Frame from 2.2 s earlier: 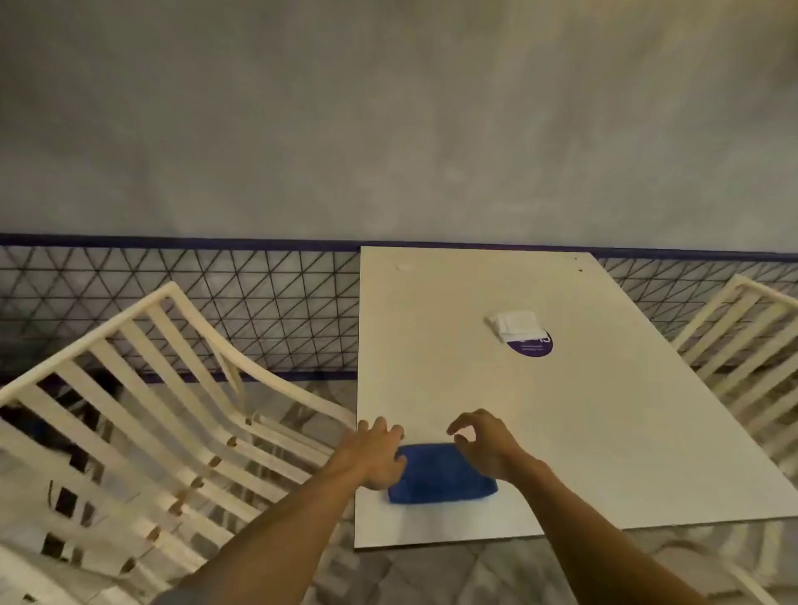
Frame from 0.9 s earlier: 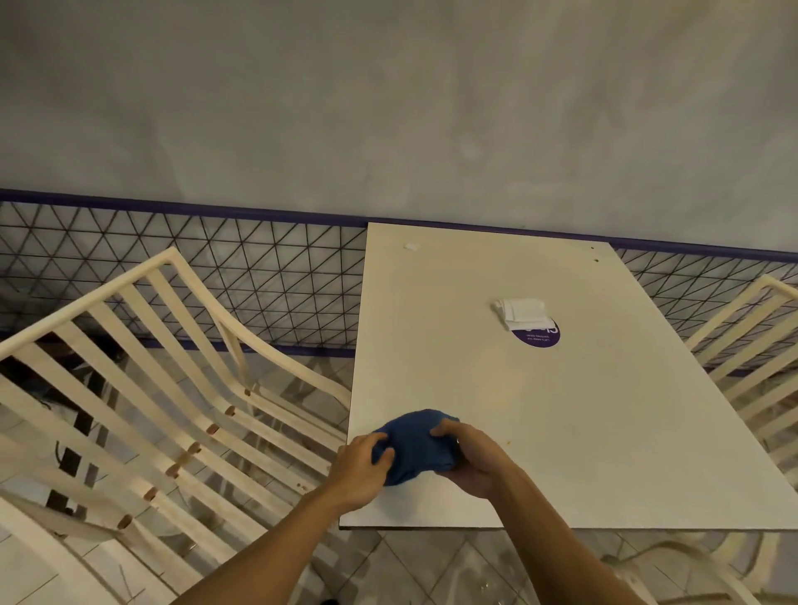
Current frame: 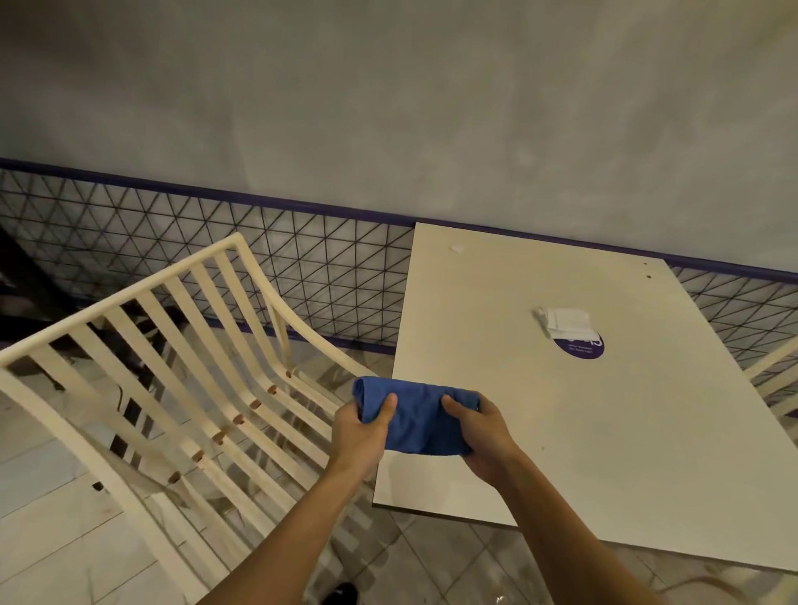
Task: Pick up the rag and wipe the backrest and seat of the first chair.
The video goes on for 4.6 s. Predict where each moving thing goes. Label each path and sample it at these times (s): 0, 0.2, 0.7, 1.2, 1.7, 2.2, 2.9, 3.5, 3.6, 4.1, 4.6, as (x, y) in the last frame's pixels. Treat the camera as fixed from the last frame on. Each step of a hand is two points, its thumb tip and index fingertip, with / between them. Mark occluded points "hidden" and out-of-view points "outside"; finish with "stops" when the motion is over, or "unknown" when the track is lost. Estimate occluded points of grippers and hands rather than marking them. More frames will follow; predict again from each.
blue rag: (418, 417) (417, 417) (406, 413) (383, 421) (309, 422) (200, 383) (270, 391) (343, 428) (349, 428) (367, 429) (351, 422)
left hand: (391, 393)/(386, 400) (396, 402)/(394, 423) (402, 412)/(414, 402) (366, 435)/(369, 389) (305, 418)/(305, 405) (197, 379)/(219, 371) (269, 397)/(276, 380) (334, 353)/(343, 345) (341, 355)/(347, 352) stops
right hand: (442, 396)/(442, 394) (433, 394)/(434, 387) (403, 391)/(386, 384) (385, 403)/(375, 392) (316, 401)/(316, 400) (218, 367)/(221, 368) (264, 381)/(271, 382) (350, 425)/(358, 419) (355, 427)/(362, 419) (364, 440)/(367, 425) (354, 437)/(354, 423)

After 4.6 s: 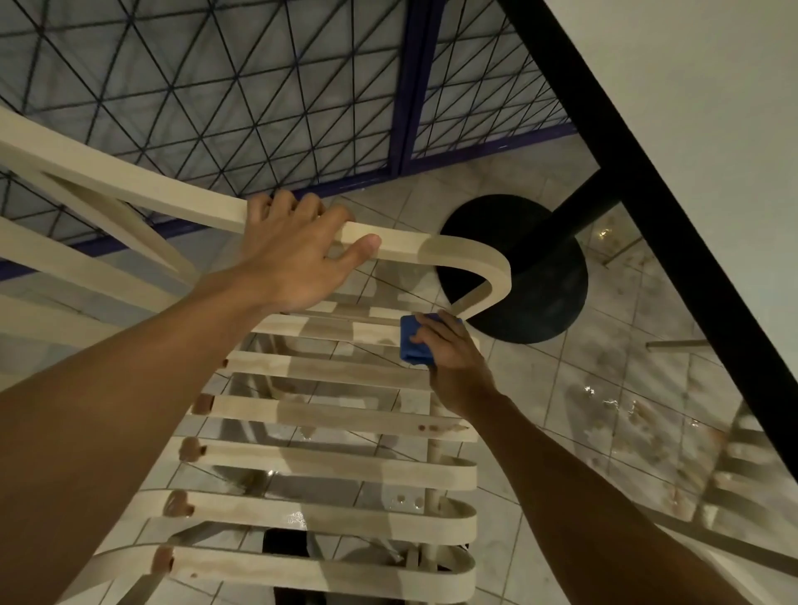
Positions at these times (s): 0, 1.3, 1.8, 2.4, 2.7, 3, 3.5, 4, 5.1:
blue rag: (416, 341) (435, 343) (418, 343) (375, 335) (415, 342) (434, 342) (361, 333) (433, 341) (437, 342)
right hand: (433, 361)/(416, 337) (443, 364)/(432, 338) (436, 365)/(413, 346) (383, 356)/(360, 326) (422, 364)/(407, 341) (428, 349)/(429, 334) (358, 328)/(357, 312) (429, 338)/(423, 323) (435, 348)/(430, 320)

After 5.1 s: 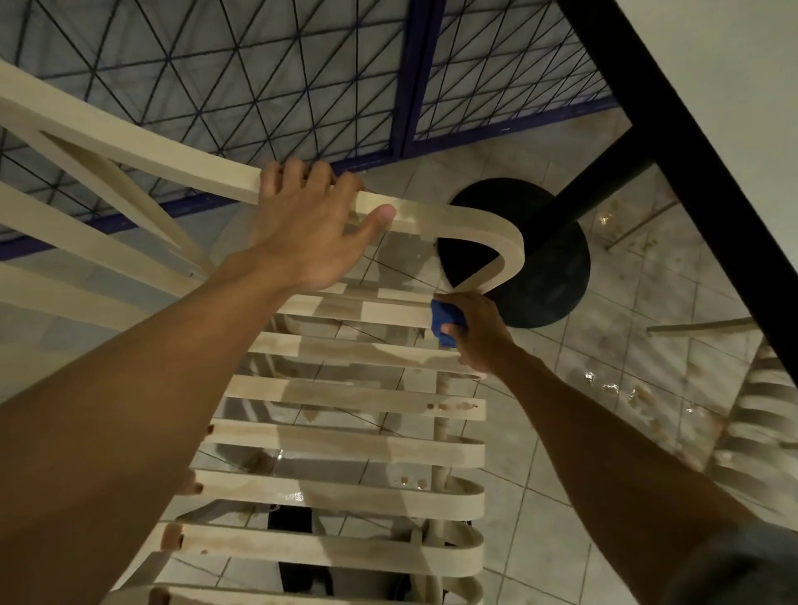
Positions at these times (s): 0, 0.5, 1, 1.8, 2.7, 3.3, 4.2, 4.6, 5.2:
blue rag: (445, 322) (354, 310) (426, 316) (378, 311) (374, 308) (294, 298) (269, 297) (237, 290) (233, 294)
left hand: (390, 208)/(352, 194) (389, 206)/(355, 198) (389, 206)/(354, 198) (236, 154)/(228, 138) (207, 158)/(181, 144) (207, 158)/(179, 149) (205, 156)/(173, 143) (204, 156)/(185, 140) (202, 157)/(179, 145)
right hand: (443, 327)/(438, 299) (352, 314)/(353, 286) (425, 326)/(423, 297) (377, 312)/(376, 286) (376, 317)/(378, 291) (294, 306)/(303, 284) (262, 296)/(269, 281) (237, 296)/(245, 283) (226, 293)/(243, 286)

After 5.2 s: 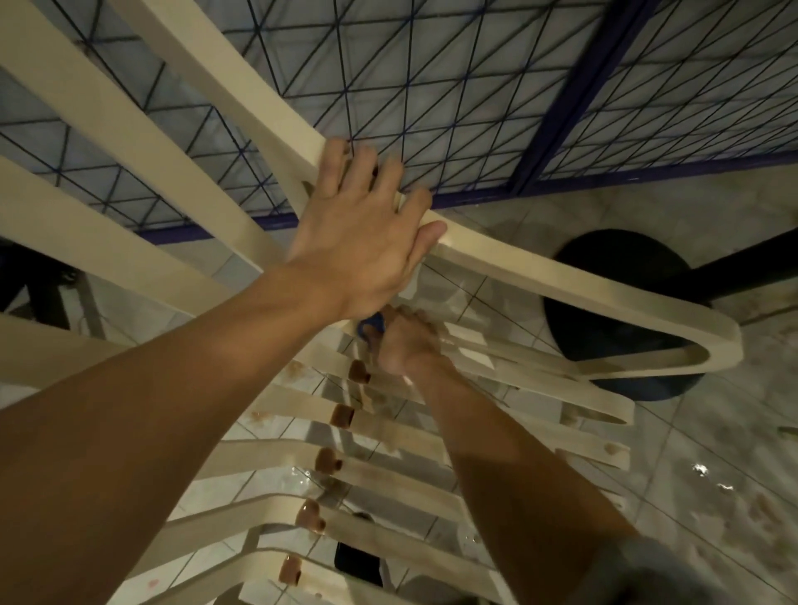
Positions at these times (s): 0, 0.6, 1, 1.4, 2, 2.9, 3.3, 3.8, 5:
blue rag: (372, 327) (433, 337) (372, 322) (434, 340) (380, 326) (528, 371) (383, 327) (440, 346) (641, 454)
left hand: (436, 218)/(398, 196) (434, 216)/(395, 199) (436, 217)/(392, 201) (433, 217)/(392, 199) (434, 217)/(393, 192) (438, 213)/(390, 190) (437, 217)/(392, 193) (437, 219)/(397, 194) (611, 313)/(616, 266)
right hand: (368, 326)/(380, 319) (432, 336)/(438, 330) (375, 322)/(383, 322) (434, 339)/(442, 330) (380, 335)/(387, 313) (529, 374)/(534, 356) (392, 346)/(396, 318) (432, 352)/(428, 325) (635, 458)/(637, 429)

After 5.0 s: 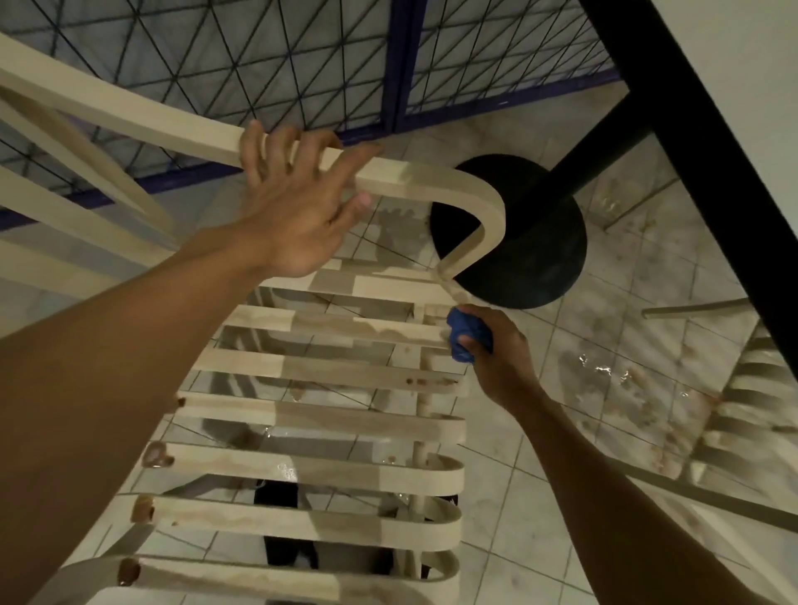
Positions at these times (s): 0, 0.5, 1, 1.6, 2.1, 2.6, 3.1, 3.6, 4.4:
blue rag: (468, 333) (430, 331) (454, 333) (409, 328) (431, 326) (422, 332) (379, 322) (413, 329) (405, 329)
left hand: (368, 187)/(374, 144) (370, 194)/(370, 148) (367, 202)/(366, 147) (366, 208)/(366, 145) (373, 210)/(367, 143) (371, 211)/(369, 146) (373, 212)/(365, 140) (369, 217)/(367, 139) (368, 218)/(368, 137)
right hand: (463, 338)/(463, 312) (428, 338)/(427, 310) (450, 334)/(446, 315) (411, 336)/(407, 310) (406, 342)/(413, 304) (419, 339)/(421, 310) (355, 333)/(352, 301) (412, 333)/(415, 308) (406, 336)/(408, 308)

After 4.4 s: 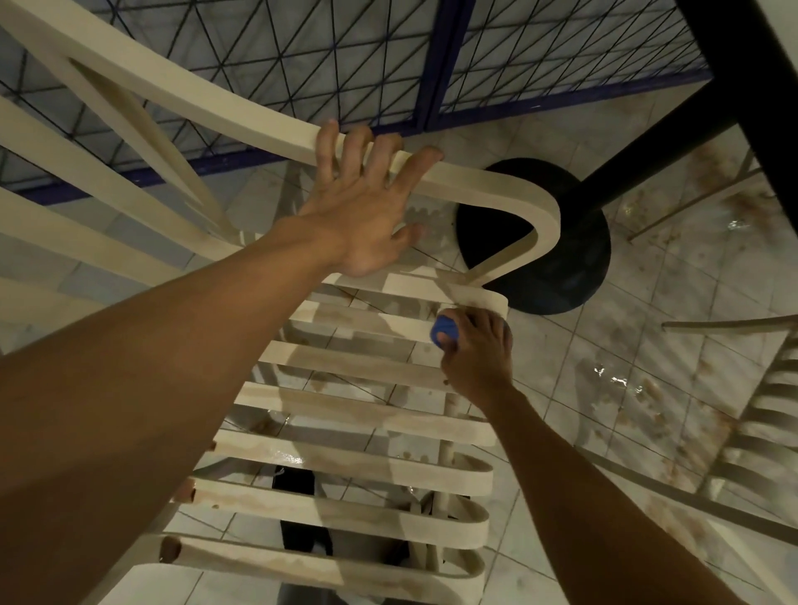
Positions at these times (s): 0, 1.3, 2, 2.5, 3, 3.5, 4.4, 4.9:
blue rag: (444, 331) (446, 331) (353, 310) (395, 319) (314, 307) (316, 302) (300, 303) (239, 286)
left hand: (428, 221)/(436, 141) (343, 148)/(346, 115) (242, 124)/(216, 86) (247, 125)/(219, 89) (246, 121)/(228, 88) stops
right hand: (445, 337)/(447, 309) (439, 336)/(444, 311) (336, 315)/(342, 288) (387, 321)/(390, 303) (308, 312)/(309, 290) (304, 301)/(311, 290) (298, 307)/(299, 289) (238, 285)/(252, 283)

